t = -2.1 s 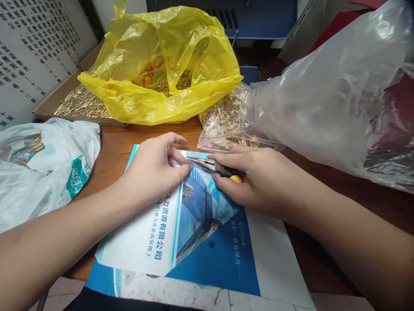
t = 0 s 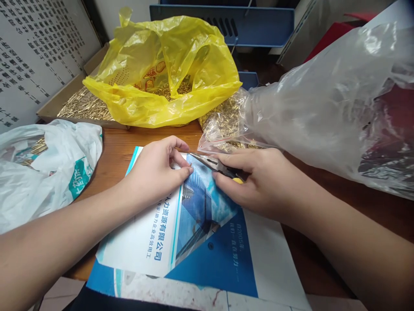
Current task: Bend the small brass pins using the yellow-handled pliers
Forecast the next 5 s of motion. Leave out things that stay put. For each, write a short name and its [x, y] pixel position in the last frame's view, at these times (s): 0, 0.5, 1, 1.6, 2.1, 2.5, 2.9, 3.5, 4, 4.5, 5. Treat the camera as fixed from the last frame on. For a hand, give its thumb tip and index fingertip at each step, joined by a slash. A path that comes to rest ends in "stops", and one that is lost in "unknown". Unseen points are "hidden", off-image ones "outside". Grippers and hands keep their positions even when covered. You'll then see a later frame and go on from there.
yellow-handled needle-nose pliers: [219, 167] [219, 169] [218, 172] [222, 164] [223, 152] [221, 167] [217, 172] [220, 175] [225, 180] stops
small brass pin: [191, 165] [191, 164] [191, 165] [192, 165] [188, 161] [188, 156] [185, 155] [183, 152] [189, 162] [194, 168] [194, 168]
left hand: [189, 169]/[189, 154] [190, 169]/[190, 155] [188, 169]/[190, 155] [186, 168]/[190, 155] [189, 165]/[190, 154] [193, 161]/[192, 156] [191, 154]/[192, 154] [188, 149]/[189, 150] [196, 156]/[197, 157] [201, 160]/[204, 161] [200, 161]/[201, 169]
right hand: [218, 176]/[218, 181] [219, 177]/[224, 186] [218, 180]/[228, 189] [222, 174]/[227, 184] [221, 161]/[210, 161] [217, 176]/[215, 175] [227, 182]/[202, 178] [226, 191]/[221, 187] [217, 197]/[222, 183] [214, 190]/[219, 180] [216, 188]/[222, 181]

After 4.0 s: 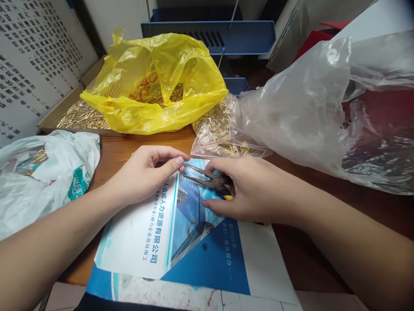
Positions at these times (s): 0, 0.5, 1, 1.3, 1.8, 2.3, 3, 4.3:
yellow-handled needle-nose pliers: [218, 183] [219, 184] [219, 184] [219, 185] [220, 184] [222, 181] [221, 183] [217, 174]
left hand: [189, 161]/[191, 162] [193, 165]/[197, 166] [193, 166]/[194, 173] [193, 167]/[198, 168] [194, 166]/[194, 163] [195, 166]/[195, 164] [193, 163]/[191, 163] [188, 175]/[187, 179]
right hand: [211, 200]/[215, 186] [207, 193]/[212, 183] [210, 191]/[216, 184] [211, 191]/[219, 185] [212, 189]/[215, 183] [214, 188]/[221, 186] [223, 192]/[225, 190] [214, 182]/[212, 180]

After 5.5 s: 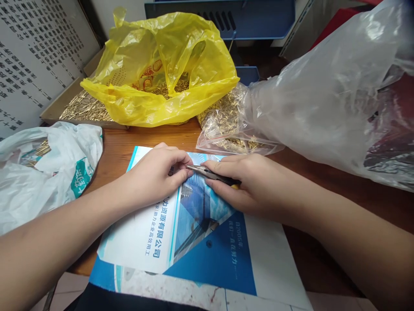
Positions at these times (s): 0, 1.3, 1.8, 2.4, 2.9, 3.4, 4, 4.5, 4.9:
yellow-handled needle-nose pliers: [215, 175] [223, 167] [216, 166] [207, 164] stops
small brass pin: [188, 167] [193, 157] [202, 169] [202, 176] [202, 176] [202, 176] [200, 181] [199, 182] [201, 168]
left hand: [193, 170]/[189, 175] [199, 148]/[204, 157] [206, 168]/[207, 180] [207, 177]/[197, 190] [210, 175]/[199, 191] [206, 173]/[199, 191] [199, 178]/[195, 193] [197, 182]/[190, 195] [210, 164]/[191, 186]
right hand: [212, 180]/[209, 183] [209, 170]/[199, 171] [211, 169]/[211, 187] [212, 176]/[215, 199] [212, 178]/[211, 201] [211, 178]/[212, 201] [205, 185]/[211, 197] [203, 188]/[212, 197] [203, 175]/[198, 162]

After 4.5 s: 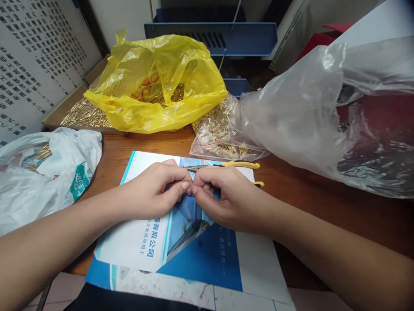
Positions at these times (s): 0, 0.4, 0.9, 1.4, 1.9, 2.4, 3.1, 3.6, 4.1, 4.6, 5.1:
small brass pin: [191, 185] [193, 172] [195, 173] [197, 173] [200, 174] [196, 171] [192, 168] [174, 150] [174, 157] [180, 159] [174, 161]
left hand: [189, 185]/[184, 197] [200, 169]/[183, 189] [208, 176]/[195, 194] [211, 175]/[197, 196] [207, 176]/[191, 198] [202, 170]/[205, 182] [194, 167]/[192, 178] [178, 135]/[171, 150] [182, 158]/[179, 156] [181, 161]/[183, 160] [179, 159]/[172, 173]
right hand: [196, 190]/[204, 199] [194, 179]/[189, 167] [192, 177]/[193, 178] [192, 178]/[194, 179] [192, 178]/[197, 176] [194, 169]/[209, 180] [196, 168]/[204, 179] [186, 157]/[183, 162] [155, 103]/[152, 101] [158, 96]/[169, 95] [178, 175]/[191, 188]

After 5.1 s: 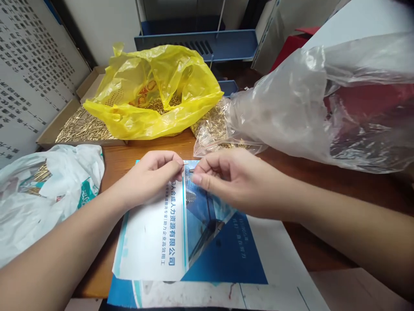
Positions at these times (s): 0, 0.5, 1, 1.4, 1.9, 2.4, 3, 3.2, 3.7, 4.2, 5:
small brass pin: [183, 166] [197, 168] [193, 168] [195, 170] [199, 166] [198, 166] [195, 169] [193, 171] [195, 178] [196, 178] [199, 180]
small brass pin: [192, 173] hidden hidden hidden [204, 161] [202, 162] [199, 168] [198, 170] [198, 176] [198, 176] [202, 181]
left hand: [188, 163]/[182, 178] [206, 166]/[195, 182] [200, 163]/[190, 181] [201, 165]/[191, 182] [202, 165]/[195, 181] [203, 166]/[193, 183] [200, 168]/[193, 181] [198, 168]/[191, 182] [196, 177]/[187, 189] [200, 174]/[190, 187] [201, 175]/[189, 189]

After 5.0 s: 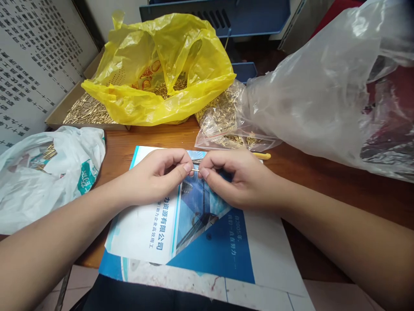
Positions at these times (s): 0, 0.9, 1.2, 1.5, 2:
small brass pin: [195, 171] [191, 167] [187, 164] [186, 163] [188, 166]
small brass pin: [199, 172] [194, 169] [191, 166] [192, 165] [195, 168]
left hand: [197, 166]/[183, 178] [193, 161]/[183, 174] [194, 158]/[181, 173] [193, 155]/[186, 173] [193, 162]/[174, 175]
right hand: [205, 173]/[206, 184] [196, 171]/[200, 182] [193, 171]/[199, 181] [193, 172]/[198, 181] [200, 173]/[206, 184]

